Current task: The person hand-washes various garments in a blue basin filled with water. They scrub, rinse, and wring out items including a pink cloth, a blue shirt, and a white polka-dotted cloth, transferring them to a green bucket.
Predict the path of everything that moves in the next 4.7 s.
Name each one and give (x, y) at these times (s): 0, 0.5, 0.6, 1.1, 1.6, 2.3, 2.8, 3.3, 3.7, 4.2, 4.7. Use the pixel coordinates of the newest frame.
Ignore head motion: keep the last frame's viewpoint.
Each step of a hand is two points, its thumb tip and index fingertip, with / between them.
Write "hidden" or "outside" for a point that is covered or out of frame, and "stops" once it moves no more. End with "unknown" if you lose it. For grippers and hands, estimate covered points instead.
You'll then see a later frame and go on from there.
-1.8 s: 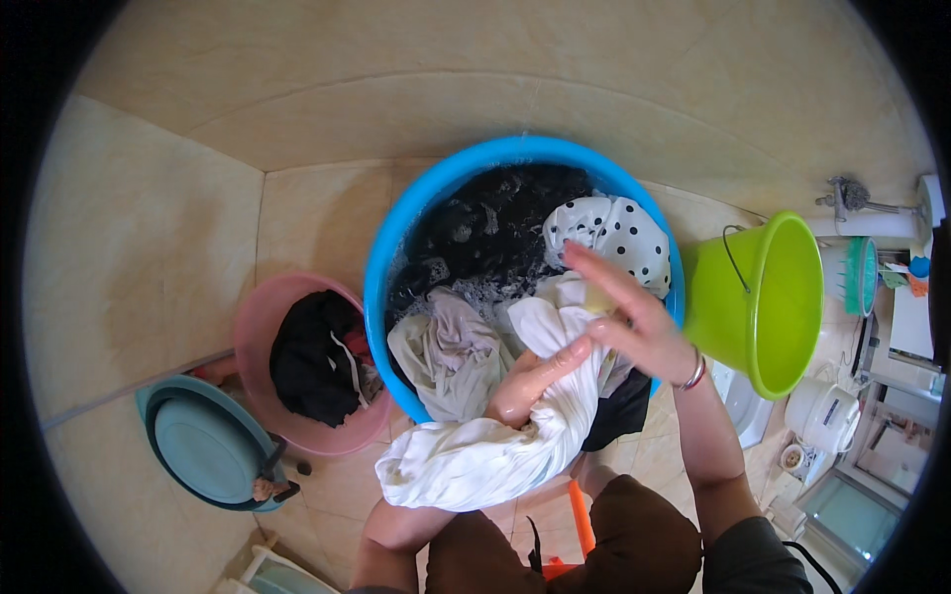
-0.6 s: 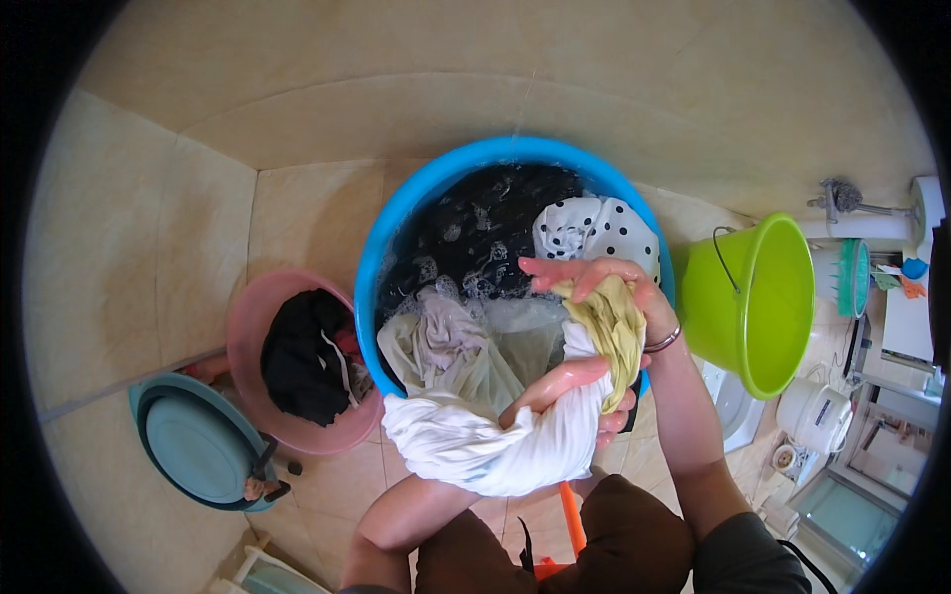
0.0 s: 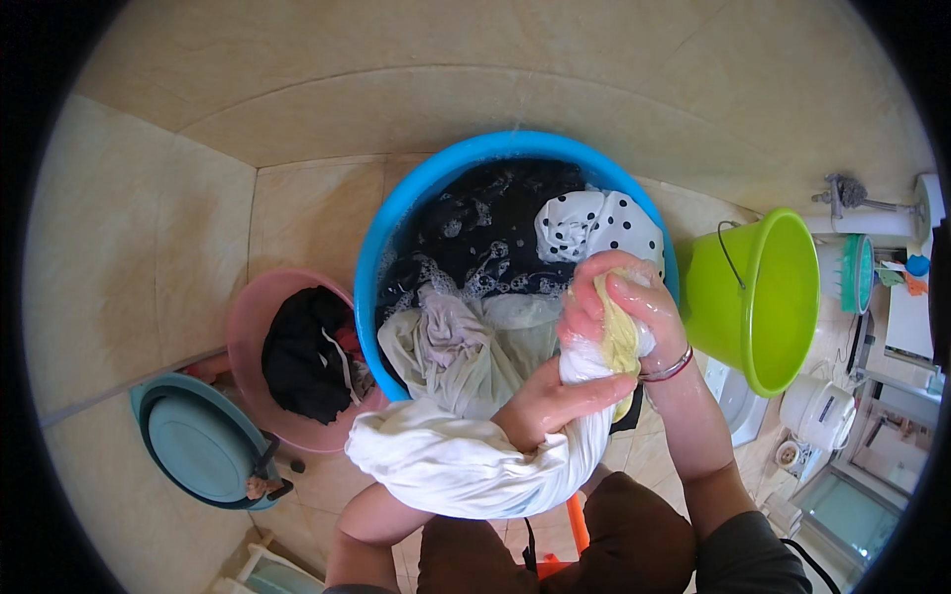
white garment with yellow trim: (513, 453) (505, 456) (508, 453) (515, 430) (490, 395) (689, 281) (833, 334) (793, 344) (750, 308) stops
white polka-dotted cloth: (599, 230) (599, 230) (599, 230) (599, 230) (599, 230) (599, 230) (599, 230) (599, 230) (599, 230) (630, 236) (723, 243)
left hand: (620, 384)/(628, 367) (614, 370)/(608, 338) (608, 369)/(601, 338) (596, 346)/(574, 312) (577, 317)/(527, 297) (649, 348)/(622, 313) (880, 356)/(868, 358) (800, 324)/(791, 318) (701, 317)/(693, 309) (545, 285)/(544, 276) (502, 253)/(515, 251)
right hand: (619, 283)/(584, 270) (570, 273)/(563, 302) (569, 270)/(565, 305) (558, 260)/(557, 294) (604, 306)/(594, 273) (759, 410)/(764, 357) (874, 390)/(878, 341) (839, 337)/(842, 356) (793, 330)/(799, 334) (572, 260)/(589, 203) (648, 268)/(654, 235)

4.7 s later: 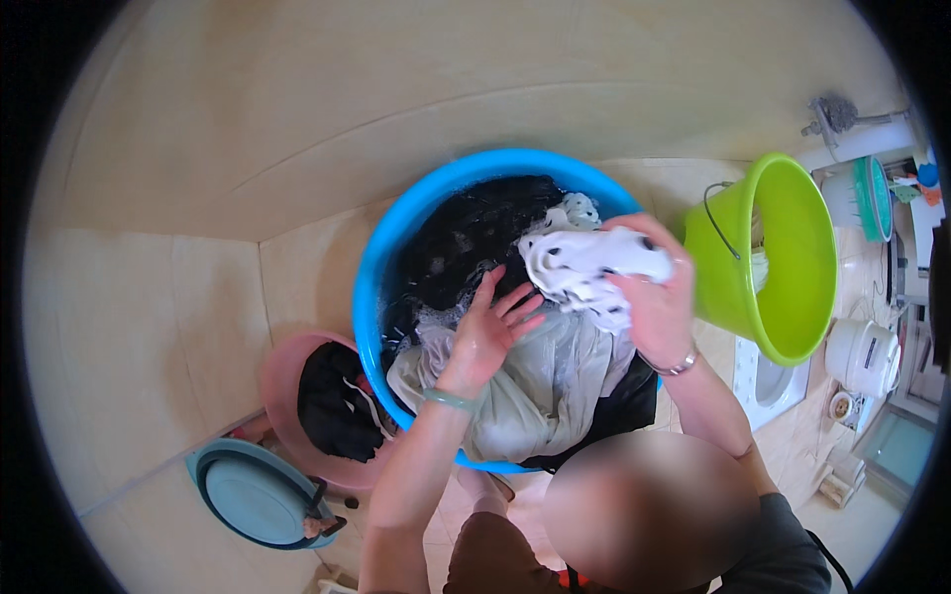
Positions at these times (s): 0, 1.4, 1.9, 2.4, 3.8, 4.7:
white polka-dotted cloth: (591, 264) (519, 281) (483, 329) (483, 326) (484, 319) (505, 313)
left hand: (484, 278)/(503, 270) (489, 295)/(469, 273) (431, 284)/(475, 272) (445, 290)/(476, 278) (424, 279)/(473, 267) (461, 297)/(473, 288)
right hand: (606, 272)/(603, 236) (507, 287)/(509, 282) (464, 416)/(455, 403) (445, 400)/(457, 386) (481, 401)/(463, 380) (515, 265)/(524, 262)

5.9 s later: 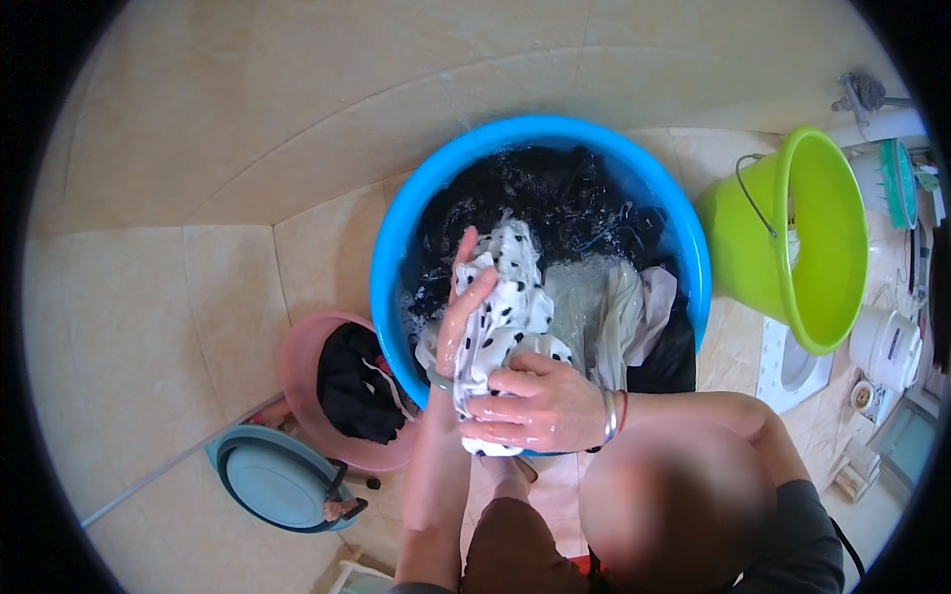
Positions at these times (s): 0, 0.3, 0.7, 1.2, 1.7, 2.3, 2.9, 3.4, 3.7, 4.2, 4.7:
white polka-dotted cloth: (505, 319) (511, 302) (536, 264) (521, 272) (500, 303) (518, 283) (512, 270) (504, 310) (504, 300) (527, 278) (528, 273)
left hand: (484, 269)/(477, 236) (500, 278)/(503, 272) (505, 291)/(484, 267) (489, 264)/(480, 252) (446, 281)/(485, 260) (482, 289)/(493, 268) (500, 262)/(484, 245) (447, 266)/(492, 250) (462, 275)/(489, 267) (482, 284)/(481, 267) (502, 324)/(462, 268)
right hand: (502, 427)/(475, 419) (495, 372)/(488, 355) (557, 296)/(537, 263) (534, 273)/(536, 259) (474, 410)/(444, 397) (530, 253)/(535, 214) (551, 271)/(544, 260) (494, 414)/(471, 407) (472, 381)/(465, 365) (580, 262)/(580, 238) (562, 280)/(559, 259)

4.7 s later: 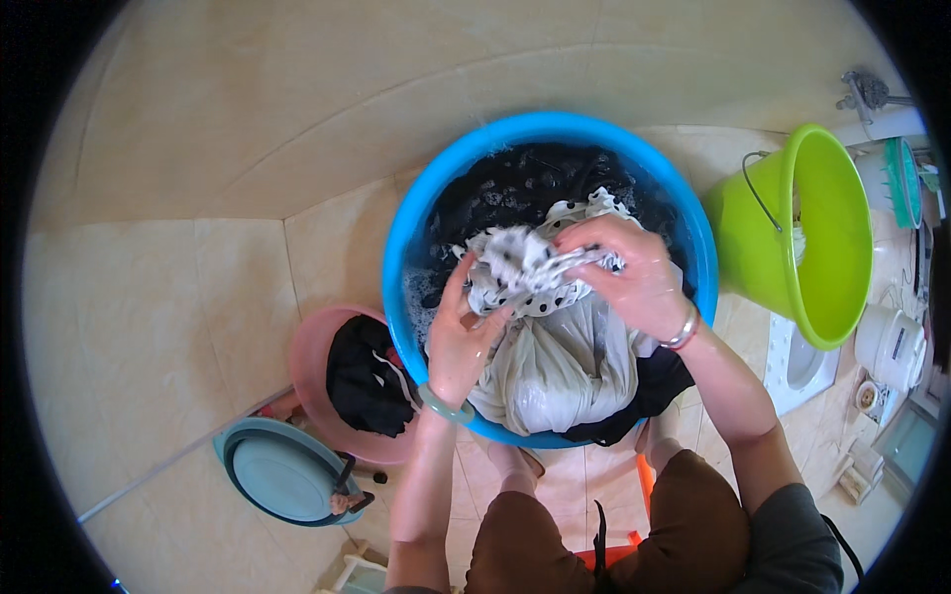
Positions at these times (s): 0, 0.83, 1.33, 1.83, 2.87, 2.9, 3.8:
white polka-dotted cloth: (542, 264) (359, 281) (538, 252) (548, 265) (567, 314) (564, 318) (614, 275)
left hand: (516, 315)/(477, 260) (186, 385)/(193, 270) (500, 317)/(475, 252) (539, 282)/(534, 239) (490, 243)/(559, 227) (495, 240)/(564, 231) (564, 280)/(598, 272)
right hand: (577, 271)/(573, 250) (549, 325)/(526, 237) (623, 246)/(590, 210) (562, 258)/(545, 240) (640, 422)/(607, 367) (628, 449)/(591, 414) (670, 185)/(594, 192)

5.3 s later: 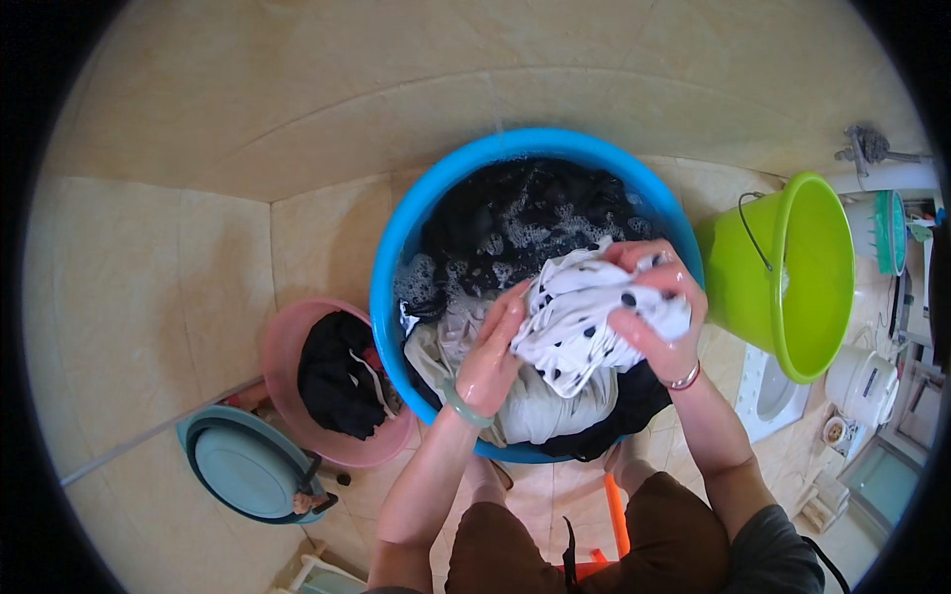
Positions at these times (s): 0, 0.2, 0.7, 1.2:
white polka-dotted cloth: (591, 316) (573, 343) (571, 328) (570, 358)
left hand: (514, 299)/(545, 285) (488, 289)/(569, 286) (589, 340)/(582, 309) (625, 436)/(636, 429)
right hand: (602, 325)/(628, 294) (575, 384)/(607, 353) (601, 269)/(567, 267) (543, 300)/(535, 329)

